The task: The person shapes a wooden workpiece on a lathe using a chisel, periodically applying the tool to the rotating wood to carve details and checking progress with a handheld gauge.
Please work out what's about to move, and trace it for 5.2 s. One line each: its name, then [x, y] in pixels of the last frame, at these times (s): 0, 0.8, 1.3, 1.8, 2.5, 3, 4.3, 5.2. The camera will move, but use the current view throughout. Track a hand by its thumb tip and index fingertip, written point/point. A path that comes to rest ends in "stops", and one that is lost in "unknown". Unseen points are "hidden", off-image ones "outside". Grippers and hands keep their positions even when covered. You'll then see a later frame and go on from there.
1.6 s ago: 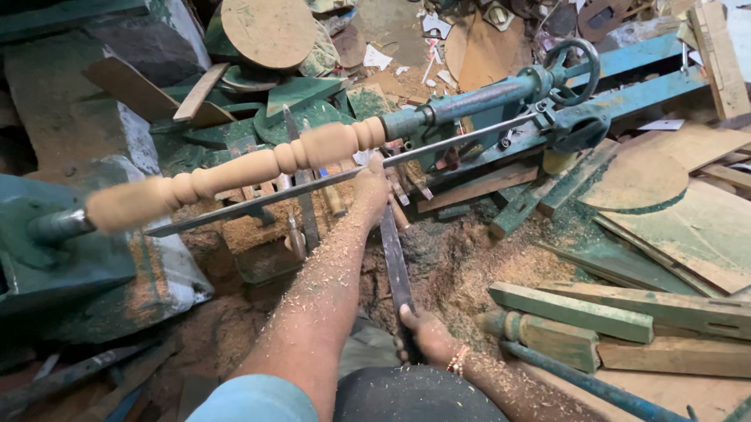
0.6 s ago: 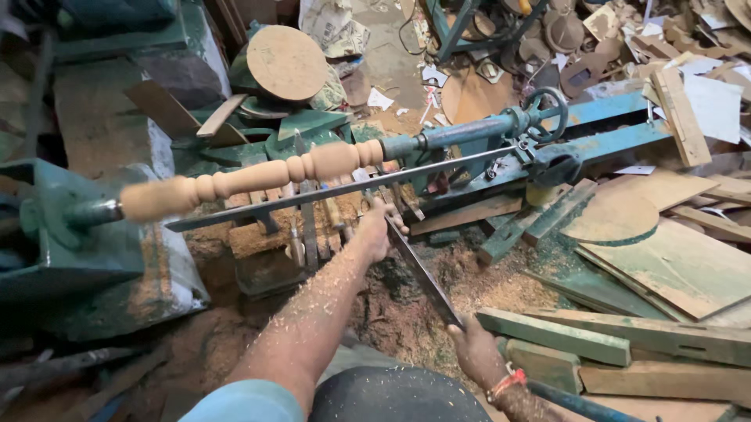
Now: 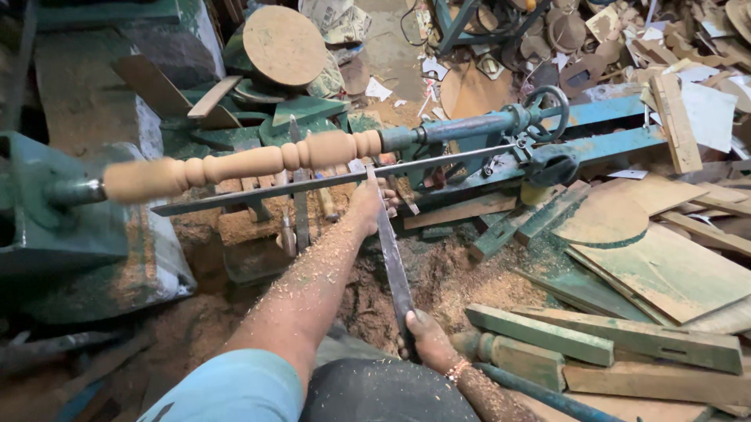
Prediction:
long dark flat steel chisel: [393, 263] [390, 260] [400, 257] [410, 254] [414, 249] [400, 256] [400, 253] [407, 249]
right hand: [408, 311]/[404, 326] [399, 307]/[397, 321] [413, 302]/[413, 316] [430, 294]/[432, 309] [438, 289]/[442, 303] [418, 296]/[418, 312] [419, 298]/[421, 314] [429, 293]/[430, 305]

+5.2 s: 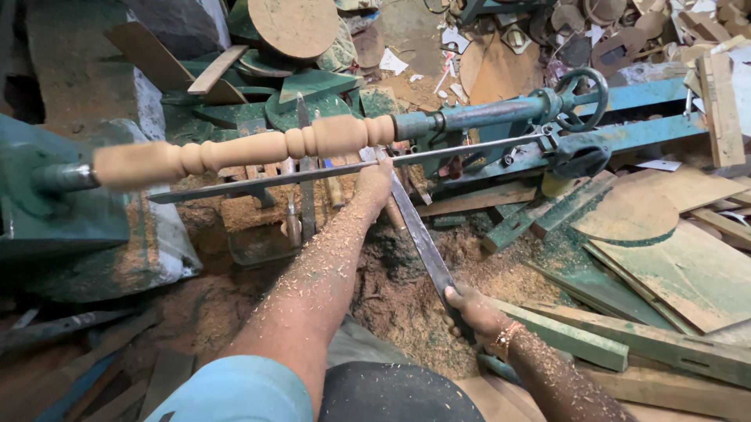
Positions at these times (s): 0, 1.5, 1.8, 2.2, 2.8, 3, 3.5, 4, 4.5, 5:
long dark flat steel chisel: [422, 241] [403, 253] [423, 246] [430, 242] [431, 240] [428, 241] [424, 247] [403, 258] [429, 245] [421, 247]
right hand: [446, 289]/[446, 302] [416, 300]/[413, 316] [443, 291]/[448, 307] [456, 285]/[459, 299] [455, 281]/[458, 295] [454, 284]/[457, 298] [446, 291]/[449, 305] [415, 303]/[414, 318] [449, 285]/[456, 302] [444, 290]/[447, 304]

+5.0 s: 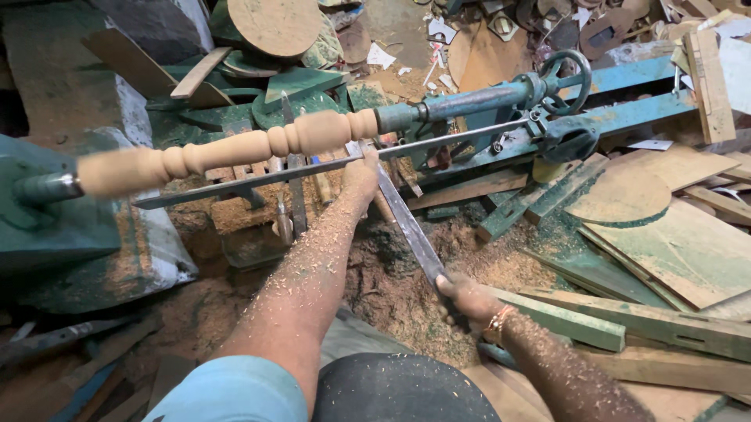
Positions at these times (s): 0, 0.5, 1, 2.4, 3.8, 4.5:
long dark flat steel chisel: [415, 239] [396, 247] [416, 240] [407, 243] [421, 242] [398, 250]
right hand: [440, 280]/[443, 295] [407, 292]/[409, 309] [437, 282]/[441, 296] [427, 284]/[427, 300] [441, 281]/[444, 299] [411, 294]/[413, 311]

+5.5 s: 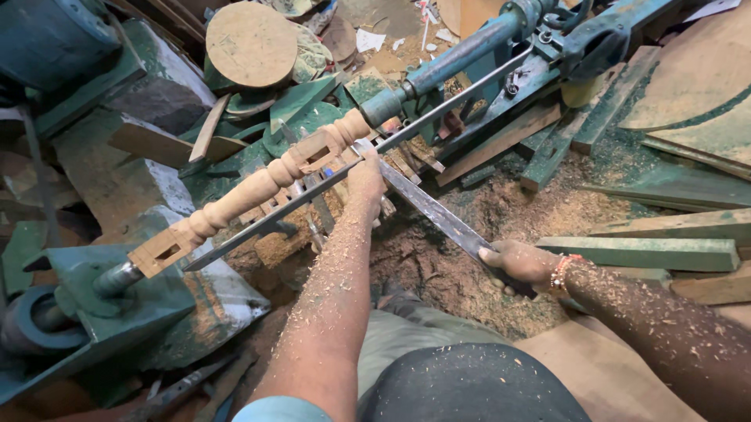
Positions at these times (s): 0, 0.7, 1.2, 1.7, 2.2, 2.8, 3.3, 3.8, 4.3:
long dark flat steel chisel: [444, 218] [437, 227] [413, 241] [437, 226] [423, 235] [429, 228] [439, 224] [409, 238] [437, 223]
right hand: [478, 251]/[486, 268] [466, 263]/[471, 281] [433, 284]/[437, 303] [470, 258]/[478, 273] [450, 277]/[451, 291] [459, 266]/[467, 283] [471, 259]/[478, 275] [433, 286]/[433, 300] [469, 258]/[476, 275]

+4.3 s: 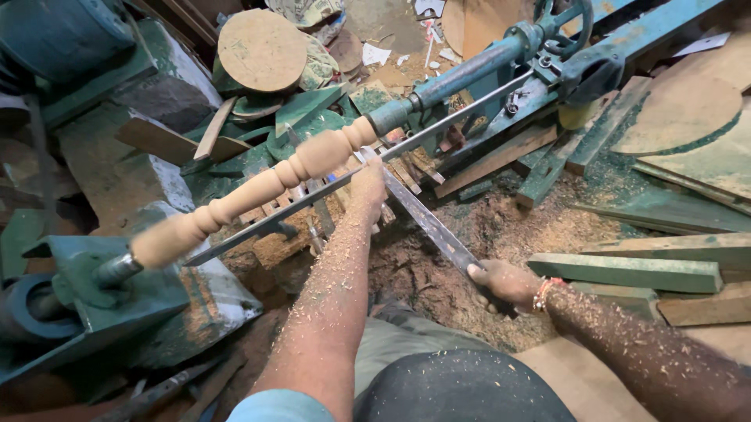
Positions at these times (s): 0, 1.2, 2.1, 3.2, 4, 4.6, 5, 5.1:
long dark flat steel chisel: [438, 232] [413, 245] [434, 234] [420, 248] [429, 242] [439, 236] [417, 248] [414, 250]
right hand: [468, 268]/[474, 285] [433, 291]/[437, 310] [465, 276]/[469, 292] [434, 295]/[435, 312] [451, 287]/[458, 303] [465, 276]/[470, 289] [432, 294]/[434, 308] [429, 297]/[431, 311]

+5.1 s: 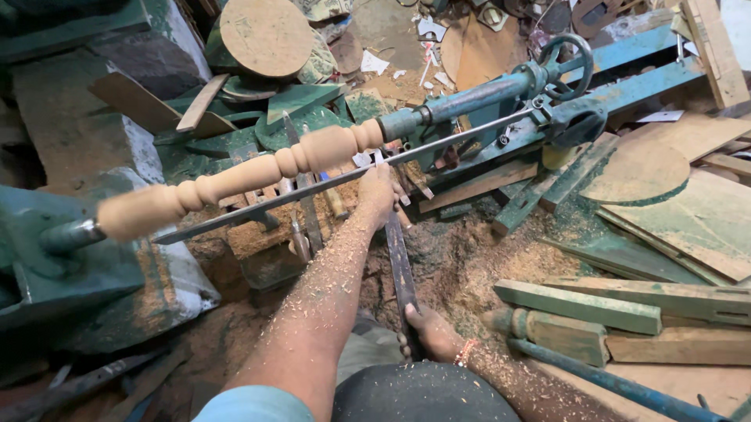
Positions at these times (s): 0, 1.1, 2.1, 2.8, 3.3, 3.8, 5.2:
long dark flat steel chisel: [398, 257] [421, 256] [453, 322] [349, 201] [324, 174] [321, 177] [338, 198]
left hand: [384, 163]/[395, 174] [384, 162]/[395, 169] [307, 317]/[307, 325] outside outside outside [246, 334]/[254, 339]
right hand: [408, 304]/[406, 319] [435, 297]/[440, 313] [482, 350]/[480, 345] [363, 224]/[373, 222] [355, 220]/[365, 211] [345, 233]/[358, 222] [376, 354]/[379, 356]

